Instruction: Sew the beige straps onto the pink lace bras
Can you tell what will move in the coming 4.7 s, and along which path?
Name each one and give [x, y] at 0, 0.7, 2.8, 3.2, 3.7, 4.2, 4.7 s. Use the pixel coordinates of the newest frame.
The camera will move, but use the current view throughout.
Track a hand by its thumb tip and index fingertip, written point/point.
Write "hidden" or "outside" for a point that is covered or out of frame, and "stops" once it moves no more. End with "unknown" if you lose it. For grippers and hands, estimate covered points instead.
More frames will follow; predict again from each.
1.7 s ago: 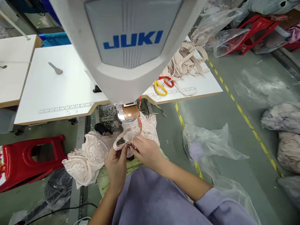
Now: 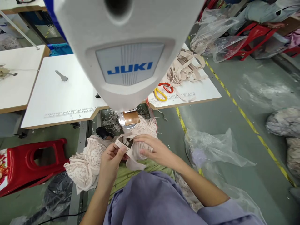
pink lace bra: [142, 134] [151, 139] [147, 127] [144, 124] [148, 122] [146, 124] [148, 136]
beige strap: [127, 153] [150, 132] hidden hidden [131, 102] [131, 105] [140, 111]
left hand: [125, 146]/[125, 148] [143, 139]/[145, 154] [124, 127]/[123, 119] [125, 125]/[125, 119] [133, 126]/[134, 119] [126, 131]/[129, 124] [122, 137]/[124, 131]
right hand: [140, 148]/[135, 141] [151, 131]/[143, 134] unknown

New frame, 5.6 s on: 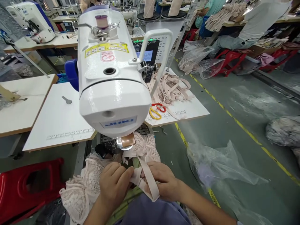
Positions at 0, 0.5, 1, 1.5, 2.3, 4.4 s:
pink lace bra: [144, 152] [143, 152] [142, 164] [142, 150] [140, 153] hidden
beige strap: [148, 177] [148, 171] [136, 160] [132, 160] [133, 161] hidden
left hand: [131, 172]/[133, 170] [133, 175]/[137, 171] [134, 174]/[139, 172] [134, 171]/[138, 169] [131, 166]/[132, 175] unknown
right hand: [146, 189]/[144, 196] [144, 178]/[143, 180] [135, 159]/[137, 163] [137, 167]/[133, 166] [138, 163]/[140, 164] [172, 95]/[168, 100]

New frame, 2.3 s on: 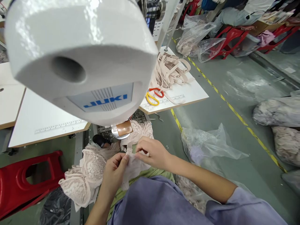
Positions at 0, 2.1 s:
right hand: [135, 151]/[137, 152] [171, 75]/[166, 82]

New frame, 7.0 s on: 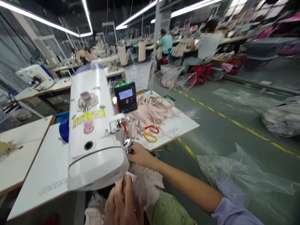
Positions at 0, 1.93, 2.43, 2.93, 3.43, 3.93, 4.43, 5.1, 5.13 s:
pink lace bra: [145, 184] [145, 187] [146, 186] [142, 188] [140, 189] [141, 190] [154, 206] [134, 215] [135, 215]
beige strap: hidden hidden hidden hidden hidden [128, 166] [133, 168] [89, 218] [90, 219]
left hand: [135, 192]/[130, 177] [133, 190]/[130, 174] [134, 189]/[131, 172] [120, 191]/[116, 181] [128, 186]/[115, 180] [129, 187]/[114, 179] [125, 205]/[123, 196] [19, 223]/outside outside
right hand: [123, 152]/[125, 150] [125, 156]/[118, 156] unknown

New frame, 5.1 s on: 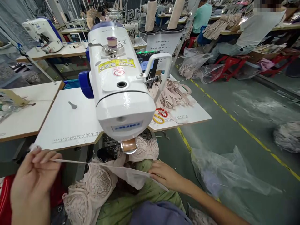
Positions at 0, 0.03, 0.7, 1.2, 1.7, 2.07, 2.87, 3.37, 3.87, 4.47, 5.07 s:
pink lace bra: [134, 170] [134, 170] [139, 159] [137, 158] [132, 159] [137, 156] [123, 171] [125, 163] [130, 161] [132, 160] [134, 161]
beige strap: [96, 164] [97, 165] [123, 174] [132, 168] [131, 167] [131, 161] [130, 160] [128, 163] [134, 169] [141, 169] [145, 167]
left hand: [40, 153]/[39, 155] [33, 154]/[32, 156] [125, 163]/[128, 170] [132, 170]/[132, 175] [129, 167]/[133, 164] [129, 165]/[131, 160] [122, 167]/[123, 162] [127, 166]/[127, 159] [134, 174]/[133, 170] [133, 171]/[130, 162] [139, 173]/[137, 161]
right hand: [150, 175]/[149, 179] [150, 176]/[149, 180] [132, 166]/[130, 166] [138, 166]/[139, 170] [134, 166]/[134, 168] [133, 168]/[132, 170] [141, 160]/[140, 162] [131, 165]/[128, 165] [137, 173]/[135, 175] [139, 171]/[135, 172] [147, 170]/[144, 168]

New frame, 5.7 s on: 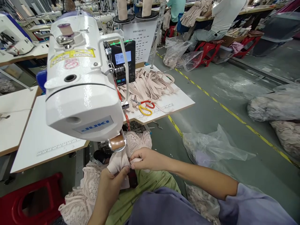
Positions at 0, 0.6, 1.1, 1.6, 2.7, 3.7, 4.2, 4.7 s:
pink lace bra: [124, 157] [123, 157] [119, 169] [107, 154] [108, 153] [116, 154] [139, 139] [130, 143]
beige strap: [136, 161] [135, 161] [129, 154] [120, 146] [122, 148] [123, 153] [130, 152] [129, 151]
left hand: [130, 166]/[130, 161] [128, 161]/[128, 166] [86, 189]/[102, 157] [116, 160]/[116, 148] [116, 159]/[117, 144] [120, 155]/[117, 139] [119, 157]/[118, 140] [122, 152]/[117, 138]
right hand: [132, 167]/[130, 167] [130, 166]/[130, 167] [124, 163]/[121, 160] unknown

